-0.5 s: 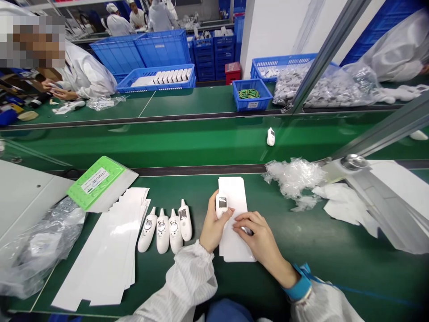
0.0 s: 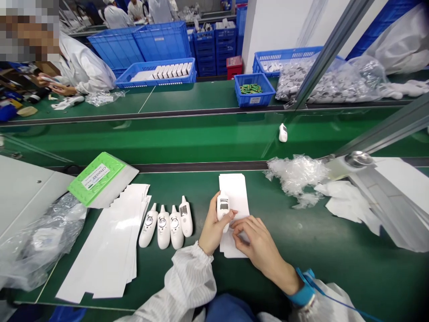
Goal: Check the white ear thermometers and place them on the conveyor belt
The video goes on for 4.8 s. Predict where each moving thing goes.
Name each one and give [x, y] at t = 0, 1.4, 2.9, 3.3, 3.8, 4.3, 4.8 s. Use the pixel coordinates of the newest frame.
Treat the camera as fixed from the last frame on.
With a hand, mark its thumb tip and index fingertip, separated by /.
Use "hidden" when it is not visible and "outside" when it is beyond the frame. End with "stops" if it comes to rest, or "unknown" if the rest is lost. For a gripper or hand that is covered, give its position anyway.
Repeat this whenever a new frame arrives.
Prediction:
white ear thermometer: [223, 209] [234, 224] [240, 225] [240, 224] [241, 228] [242, 223] [202, 121]
left hand: [234, 210]/[222, 193] [254, 229]/[244, 205] [255, 238]/[247, 211] [256, 239]/[247, 209] [245, 223]/[248, 209] [237, 210]/[247, 212] [209, 122]/[205, 122]
right hand: [237, 232]/[235, 236] [238, 210]/[239, 216] [241, 214]/[244, 221] [240, 214]/[244, 221] [243, 206]/[243, 192] [246, 195]/[241, 193] [256, 192]/[252, 193]

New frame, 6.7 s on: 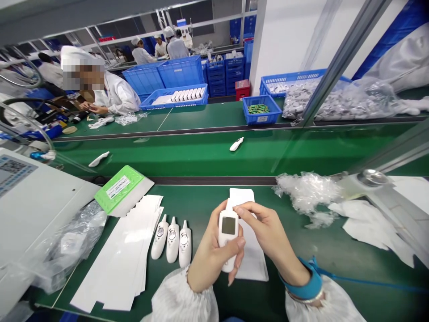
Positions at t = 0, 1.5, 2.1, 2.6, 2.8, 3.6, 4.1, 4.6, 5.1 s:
white ear thermometer: [228, 234] [224, 216] [227, 219] [229, 220] [230, 220] [229, 220] [235, 227] stops
left hand: [243, 234]/[232, 201] [239, 219]/[221, 200] [242, 219]/[226, 202] [243, 223]/[224, 203] [240, 222]/[227, 204] [245, 227]/[227, 203] [255, 241]/[235, 206] stops
right hand: [235, 209]/[232, 216] [247, 209]/[241, 217] [240, 210]/[240, 209] [239, 207]/[239, 211] [239, 209]/[240, 215] [239, 224]/[243, 234] [238, 218]/[241, 225] [240, 216]/[243, 223] [240, 215]/[244, 222]

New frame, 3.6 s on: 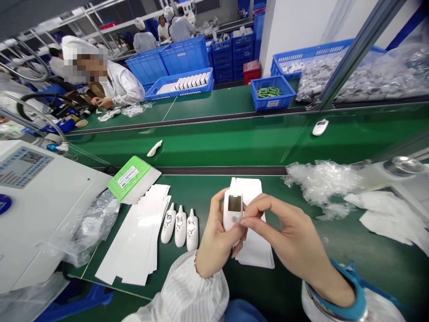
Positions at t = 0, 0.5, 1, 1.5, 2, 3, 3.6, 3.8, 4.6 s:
white ear thermometer: [233, 209] [239, 216] [241, 217] [242, 217] [242, 217] [244, 220] [243, 194] [222, 118] [235, 113]
white ear thermometer: [154, 148] [154, 148] [154, 148] [154, 148] [154, 148] [154, 148] [154, 148] [154, 148] [240, 132]
left hand: [250, 217]/[232, 193] [261, 231]/[240, 195] [260, 231]/[239, 195] [260, 232]/[241, 196] [261, 232]/[241, 196] [253, 223]/[245, 198] [240, 179]/[242, 183] [206, 129]/[207, 133] [235, 143]/[231, 142]
right hand: [243, 214]/[248, 224] [243, 207]/[246, 215] [245, 205]/[248, 213] [245, 205]/[249, 212] [245, 205]/[250, 212] [240, 209]/[248, 178] [274, 183]/[270, 173] [279, 188]/[276, 184] [272, 187]/[269, 186]

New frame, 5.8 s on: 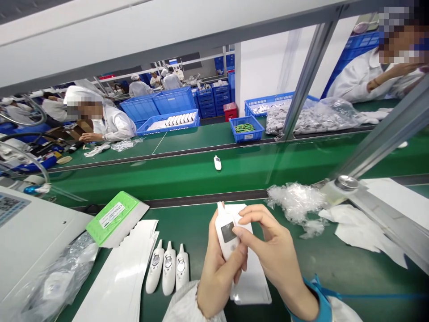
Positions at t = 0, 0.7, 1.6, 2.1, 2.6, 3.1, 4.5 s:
white ear thermometer: [227, 234] [226, 238] [211, 233] [232, 241] [233, 241] [237, 246] [246, 261]
left hand: [243, 237]/[215, 209] [243, 242]/[215, 207] [225, 234]/[205, 208] [245, 243]/[228, 223] [245, 244]/[229, 223] [249, 249]/[235, 222] [266, 269]/[248, 230]
right hand: [238, 226]/[241, 228] [238, 223]/[237, 230] [316, 193]/[312, 191] [255, 262]/[251, 261] [257, 268]/[256, 273] [249, 270]/[251, 276] [248, 248]/[251, 258]

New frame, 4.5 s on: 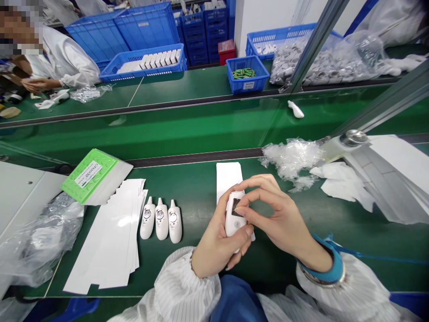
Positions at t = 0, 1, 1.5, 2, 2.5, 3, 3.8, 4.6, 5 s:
white ear thermometer: [235, 215] [233, 211] [230, 209] [226, 206] [229, 210] [231, 210] [232, 212] [235, 215] [240, 217]
left hand: [256, 221]/[238, 187] [239, 210]/[229, 183] [236, 210]/[226, 182] [248, 221]/[224, 181] [253, 230]/[233, 183] [256, 231]/[236, 183] [258, 228]/[238, 184] [240, 211]/[236, 184] [246, 214]/[240, 184]
right hand: [239, 204]/[242, 212] [244, 196]/[246, 196] [241, 197]/[243, 202] [232, 210]/[237, 216] [232, 200]/[235, 208] [234, 198]/[236, 206] [235, 199]/[237, 207] [237, 194]/[242, 184] [228, 195]/[232, 182]

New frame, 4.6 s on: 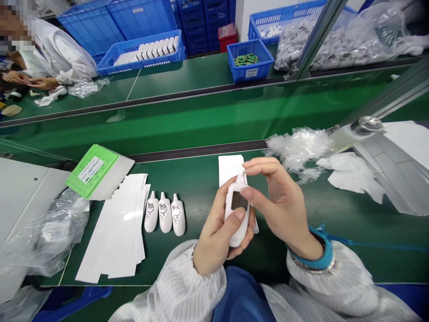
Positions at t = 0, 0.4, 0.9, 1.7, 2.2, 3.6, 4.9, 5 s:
white ear thermometer: [238, 208] [244, 210] [220, 170] [209, 105] stops
white ear thermometer: [178, 215] [178, 215] [178, 215] [178, 215] [174, 211] [194, 191] [222, 189] [218, 190]
left hand: [243, 204]/[238, 176] [250, 207]/[242, 176] [223, 154]/[227, 153] [191, 147]/[191, 146] [182, 217]/[179, 212] [217, 190]/[206, 173] [230, 191]/[214, 176] [228, 192]/[209, 177]
right hand: [240, 187]/[245, 176] [230, 188]/[235, 175] [256, 158]/[250, 162] [246, 163]/[243, 166] [251, 165]/[249, 165] [239, 224]/[239, 235] [349, 159]/[352, 165] [369, 155]/[368, 163]

